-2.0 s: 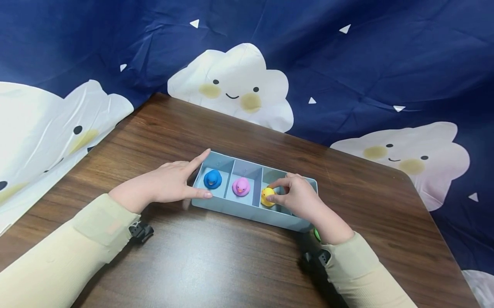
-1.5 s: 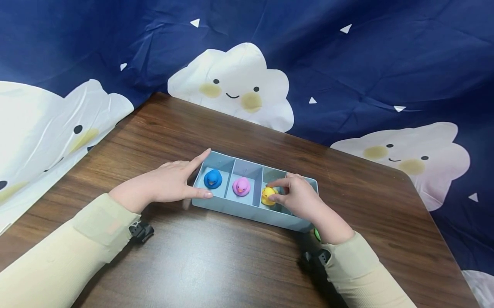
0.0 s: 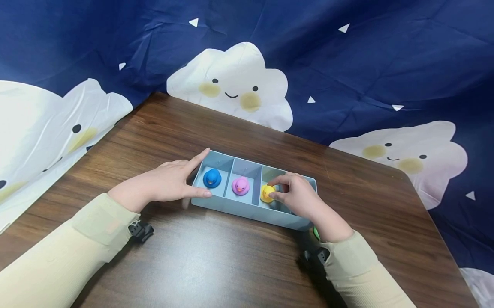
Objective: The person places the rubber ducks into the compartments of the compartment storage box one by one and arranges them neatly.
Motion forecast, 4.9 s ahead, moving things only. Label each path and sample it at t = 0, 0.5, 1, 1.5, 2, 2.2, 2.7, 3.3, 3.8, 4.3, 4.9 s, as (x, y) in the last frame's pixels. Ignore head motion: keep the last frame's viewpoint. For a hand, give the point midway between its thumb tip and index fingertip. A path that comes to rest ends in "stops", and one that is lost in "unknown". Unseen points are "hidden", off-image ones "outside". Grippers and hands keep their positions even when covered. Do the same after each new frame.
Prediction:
green rubber duck: (316, 233) (316, 233) (316, 233) (316, 233) (316, 233) (316, 233) (316, 233) (316, 233) (316, 233) (331, 233) (330, 231)
right hand: (274, 191) (275, 191) (275, 190) (290, 189) (314, 193) (320, 195) (330, 199) (335, 212) (331, 221) (331, 225) (330, 227)

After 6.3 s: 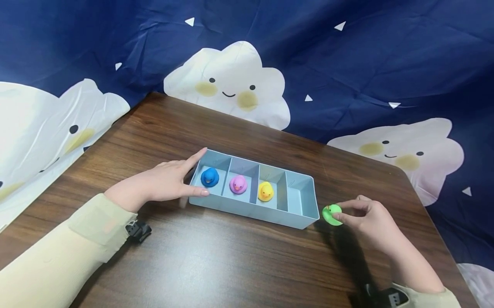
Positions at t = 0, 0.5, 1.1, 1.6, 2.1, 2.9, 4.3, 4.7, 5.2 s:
green rubber duck: (333, 215) (329, 209) (326, 205) (318, 199) (305, 195) (295, 196) stops
right hand: (337, 212) (334, 206) (331, 201) (322, 197) (311, 193) (301, 195) stops

